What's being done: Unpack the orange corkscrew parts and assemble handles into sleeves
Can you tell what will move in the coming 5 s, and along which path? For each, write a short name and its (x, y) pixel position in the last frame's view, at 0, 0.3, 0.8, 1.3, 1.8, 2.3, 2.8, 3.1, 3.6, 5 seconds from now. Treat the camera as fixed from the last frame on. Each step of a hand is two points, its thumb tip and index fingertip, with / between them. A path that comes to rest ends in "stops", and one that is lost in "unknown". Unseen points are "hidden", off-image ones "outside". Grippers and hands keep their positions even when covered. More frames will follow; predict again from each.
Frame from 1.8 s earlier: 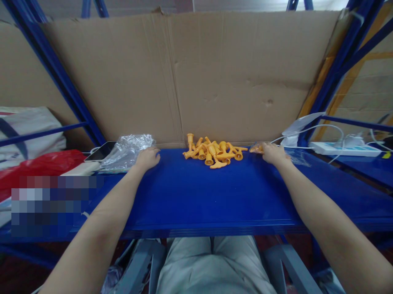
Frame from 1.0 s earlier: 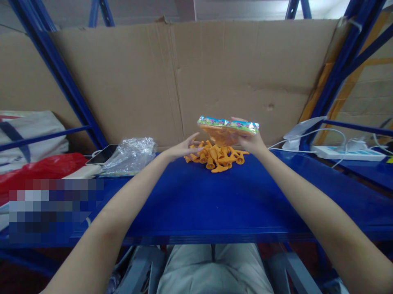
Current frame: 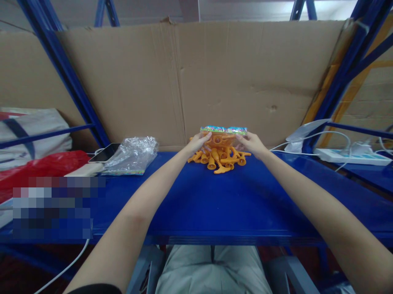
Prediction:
clear plastic bag with colorful header: (223, 137) (221, 135) (220, 130) (214, 132) (221, 135) (224, 134) (221, 129) (222, 130) (221, 126) (207, 150)
bunch of orange corkscrew parts: (221, 141) (219, 141) (219, 137) (215, 139) (219, 140) (222, 143) (221, 140) (220, 151) (222, 155) hidden
left hand: (213, 132)/(212, 135) (214, 129)/(212, 133) (213, 123)/(210, 126) (209, 132)/(203, 127) (209, 131)/(209, 137) (214, 133)/(214, 137) (215, 131)/(218, 129) (209, 128)/(211, 130) (208, 119)/(206, 125) (197, 145)/(195, 151)
right hand: (232, 134)/(233, 136) (233, 125)/(234, 130) (231, 113)/(234, 118) (228, 115)/(229, 123) (229, 123)/(231, 129) (234, 120)/(237, 129) (234, 112)/(232, 120) (237, 109)/(235, 120) (232, 116)/(232, 121) (227, 152)/(225, 154)

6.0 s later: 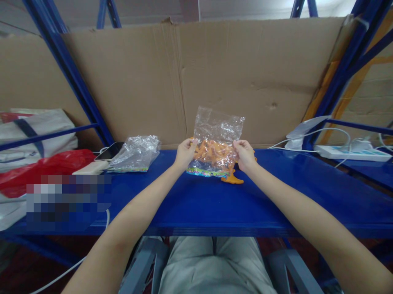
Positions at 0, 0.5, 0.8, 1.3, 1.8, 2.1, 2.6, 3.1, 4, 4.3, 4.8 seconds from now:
clear plastic bag with colorful header: (216, 143) (216, 142) (208, 139) (217, 141) (209, 141) (206, 138) (204, 138) (216, 130) (217, 126) (217, 127) (206, 142)
left hand: (200, 137)/(196, 145) (193, 131)/(190, 147) (185, 131)/(185, 146) (183, 131)/(187, 144) (196, 135)/(192, 143) (189, 132)/(190, 140) (187, 131)/(184, 141) (205, 144)/(199, 152) (211, 155)/(203, 159) (208, 154)/(203, 160) (187, 133)/(189, 141)
right hand: (231, 138)/(238, 144) (234, 134)/(242, 143) (225, 140)/(226, 149) (232, 136)/(232, 146) (225, 141)/(226, 148) (223, 142)/(224, 148) (223, 143)/(224, 149) (232, 137)/(232, 143) (234, 136)/(230, 141) (234, 137)/(230, 143) (224, 145)/(222, 150)

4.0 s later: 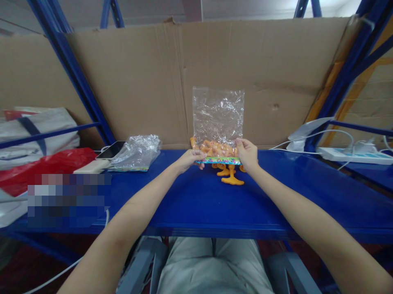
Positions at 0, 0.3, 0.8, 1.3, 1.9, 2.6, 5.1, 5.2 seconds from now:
clear plastic bag with colorful header: (218, 127) (218, 128) (207, 142) (206, 140) (214, 133) (215, 129) hidden (133, 152)
left hand: (211, 155)/(204, 159) (209, 154)/(204, 160) (188, 133)/(190, 140) (184, 135)/(183, 144) (202, 141)/(193, 155) (213, 162)/(224, 147) unknown
right hand: (235, 137)/(231, 142) (235, 138)/(231, 143) (225, 145)/(223, 151) (223, 146)/(221, 145) (230, 142)/(227, 141) (232, 140)/(227, 139) (222, 153)/(222, 155) (220, 155)/(222, 158)

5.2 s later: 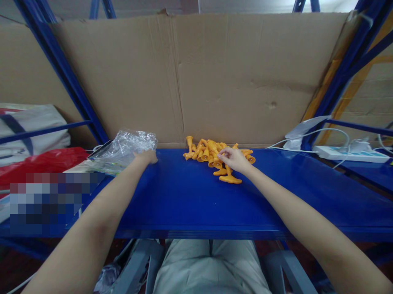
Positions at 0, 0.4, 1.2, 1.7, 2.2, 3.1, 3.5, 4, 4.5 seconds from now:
orange corkscrew sleeve: hidden hidden hidden hidden (222, 145) (219, 152) (218, 153) (216, 152) (215, 150)
left hand: (157, 157)/(156, 154) (207, 154)/(211, 151) (224, 173)/(226, 166) (233, 178)/(239, 174) (209, 147)/(211, 144) (210, 147)/(207, 145) (204, 152)/(207, 142) (200, 152)/(204, 134) (200, 153)/(201, 136)
right hand: (217, 154)/(219, 157) (215, 162)/(216, 151) (227, 152)/(225, 150) (229, 147)/(227, 146) (223, 146)/(222, 144) (215, 154)/(214, 149) (216, 156)/(212, 150) (216, 155)/(213, 151) (218, 153)/(215, 150)

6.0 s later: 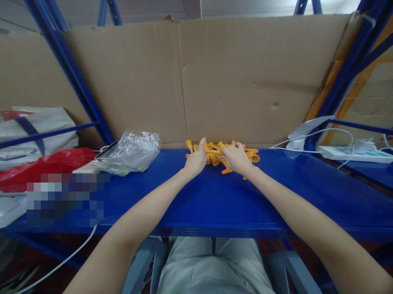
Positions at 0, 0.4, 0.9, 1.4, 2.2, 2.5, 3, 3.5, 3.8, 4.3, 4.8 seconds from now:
orange T-shaped corkscrew handle: (207, 149) (205, 149) (207, 150) (205, 150) (202, 159) (190, 151) (173, 157) (170, 153) (168, 151) stops
orange corkscrew sleeve: (218, 152) (217, 151) (218, 152) (217, 152) (216, 153) (232, 147) (228, 148) stops
right hand: (220, 155)/(219, 152) (225, 150)/(219, 151) (221, 155)/(220, 152) (225, 152)/(220, 150) (226, 151)/(219, 151) (236, 148)/(229, 145) (232, 152)/(226, 148) (230, 152)/(225, 148) stops

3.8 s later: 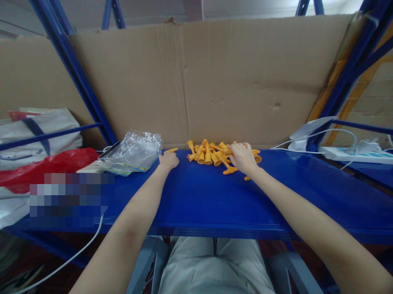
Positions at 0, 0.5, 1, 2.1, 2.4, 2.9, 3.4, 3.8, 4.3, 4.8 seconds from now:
orange corkscrew sleeve: (228, 150) (227, 151) (228, 151) (264, 148) (255, 147) stops
left hand: (175, 157)/(176, 156) (170, 156)/(169, 153) (170, 157)/(169, 154) (170, 157)/(167, 154) (170, 157)/(169, 154) (170, 158)/(169, 155) (170, 157)/(170, 154) (171, 157)/(171, 150) (176, 156)/(176, 149) (177, 156)/(178, 150)
right hand: (231, 153)/(226, 149) (230, 154)/(225, 149) (230, 154)/(224, 149) (259, 148)/(260, 148) (251, 149)/(252, 148) (251, 150)/(251, 147) (251, 149)/(254, 145) (259, 149)/(259, 149) (255, 145)/(254, 151) unknown

